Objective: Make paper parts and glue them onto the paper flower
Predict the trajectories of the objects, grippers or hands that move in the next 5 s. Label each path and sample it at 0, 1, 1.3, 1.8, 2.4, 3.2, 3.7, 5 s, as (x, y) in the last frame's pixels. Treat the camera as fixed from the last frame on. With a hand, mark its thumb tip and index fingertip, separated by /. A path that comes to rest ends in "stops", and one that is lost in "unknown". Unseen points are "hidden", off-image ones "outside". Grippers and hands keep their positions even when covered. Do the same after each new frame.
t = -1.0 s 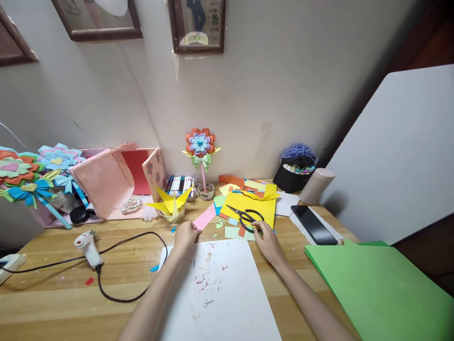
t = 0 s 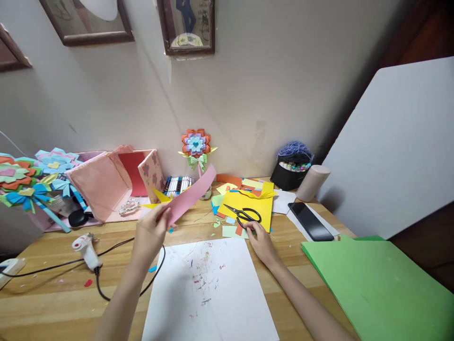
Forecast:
pink paper strip: (188, 198) (202, 220) stops
long orange paper strip: hidden hidden hidden hidden (224, 195) (219, 253) (217, 265) (215, 241)
left hand: (172, 212)/(176, 207) (216, 229)/(217, 226) (224, 216)/(226, 217) (223, 213)/(221, 216) (211, 188)/(212, 191) (208, 238)/(204, 234) (211, 241)/(213, 241) (216, 246)/(213, 236)
right hand: (247, 228)/(244, 228) (241, 235)/(238, 228) (245, 230)/(238, 224) (247, 230)/(238, 223) (250, 226)/(245, 221) (216, 247)/(218, 251) (216, 239)/(213, 237) (215, 247)/(226, 249)

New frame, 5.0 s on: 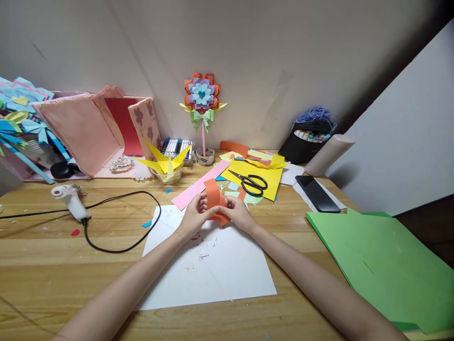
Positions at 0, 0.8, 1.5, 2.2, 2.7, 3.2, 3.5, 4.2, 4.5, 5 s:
long orange paper strip: (216, 201) (221, 229) (241, 244) (232, 253) (230, 256) (217, 256) (216, 256) (228, 255) (245, 251) (243, 254)
left hand: (217, 205)/(213, 197) (208, 210)/(210, 199) (230, 206)/(233, 210) (225, 205)/(227, 213) unknown
right hand: (216, 206)/(227, 211) (243, 228)/(246, 227) (229, 202)/(228, 198) (226, 208)/(219, 203) (224, 209)/(217, 205) (224, 206)/(224, 207) (224, 204)/(223, 207) (226, 207)/(226, 208) (228, 206)/(225, 205) (225, 205)/(225, 209)

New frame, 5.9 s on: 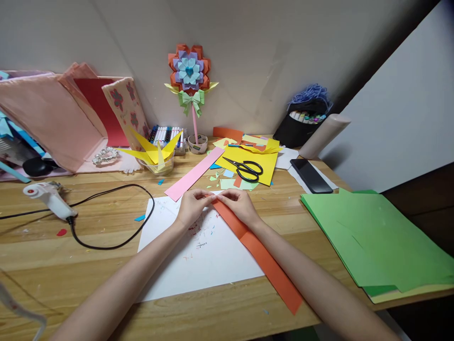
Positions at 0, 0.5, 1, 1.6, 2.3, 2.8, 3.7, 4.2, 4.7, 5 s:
long orange paper strip: (246, 237) (246, 237) (246, 220) (235, 179) (221, 180) stops
black scissors: (243, 168) (243, 168) (243, 168) (244, 161) (219, 217) (206, 214) stops
left hand: (218, 196)/(215, 196) (215, 194)/(216, 199) (213, 192)/(210, 197) (198, 185)/(198, 184) (192, 183)/(191, 180) (195, 185)/(191, 184) stops
right hand: (218, 196)/(217, 198) (218, 196)/(216, 200) (232, 185)/(228, 186) (247, 170)/(252, 167) (220, 196)/(210, 223) (205, 195)/(200, 221) (203, 203)/(204, 220) (206, 201)/(203, 221) (203, 202)/(202, 221) (202, 203)/(202, 219)

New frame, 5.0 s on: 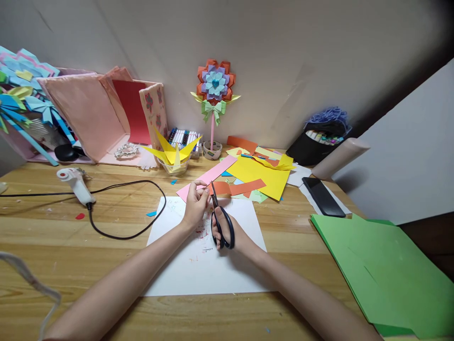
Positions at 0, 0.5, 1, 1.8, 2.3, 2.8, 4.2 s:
long orange paper strip: (233, 189) (249, 187) stops
black scissors: (219, 218) (230, 207) (253, 198) (247, 205) (256, 203) (252, 204) (270, 195)
small orange paper piece: hidden (208, 190) (225, 201) (231, 213) (236, 207) (229, 209) (229, 211)
left hand: (211, 189)/(206, 187) (210, 187)/(205, 186) (225, 197)/(222, 201) (234, 209)/(230, 213) (225, 209)/(224, 213) (232, 211)/(234, 213) (235, 217)/(228, 217)
right hand: (215, 207)/(212, 223) (233, 193)/(223, 212) (246, 191)/(243, 203) (232, 206)/(234, 212) (242, 204)/(244, 207) (243, 199)/(240, 209) (236, 211)/(234, 216)

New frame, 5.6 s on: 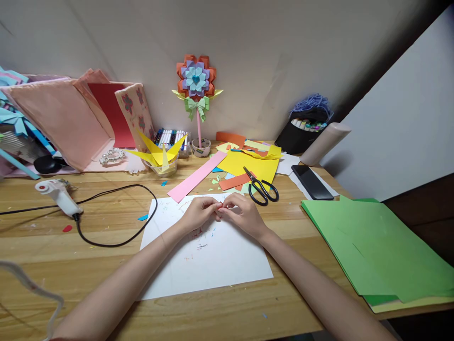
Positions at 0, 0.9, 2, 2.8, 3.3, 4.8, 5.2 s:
left hand: (222, 203)/(224, 213) (222, 205)/(222, 212) (222, 204)/(221, 209) (223, 204)/(218, 209) (223, 205)/(218, 211) (217, 199)/(215, 203) (217, 196)/(213, 201)
right hand: (221, 209)/(224, 210) (223, 204)/(224, 204) (224, 205)/(225, 208) (221, 205)/(222, 210) (222, 204)/(223, 206) (222, 204)/(225, 208) (226, 205)/(224, 201)

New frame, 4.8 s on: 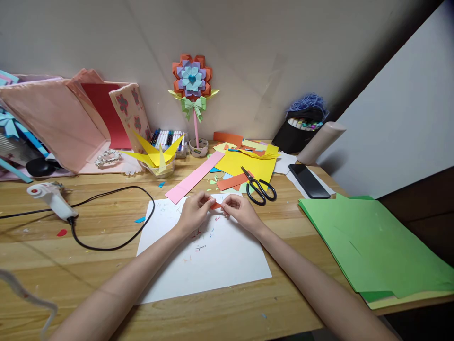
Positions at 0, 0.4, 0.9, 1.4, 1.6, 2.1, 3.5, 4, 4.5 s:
left hand: (215, 199)/(213, 204) (214, 197)/(211, 202) (218, 201)/(218, 202) (216, 198)/(219, 197) (216, 198)/(220, 197) (215, 197)/(218, 207) (217, 197)/(214, 201) stops
right hand: (220, 205)/(223, 208) (224, 206)/(222, 201) (221, 208)/(220, 207) (222, 208)/(222, 205) (221, 209)/(223, 205) (220, 209)/(221, 206) (222, 204)/(217, 201) (220, 206)/(221, 205) (222, 206)/(221, 205)

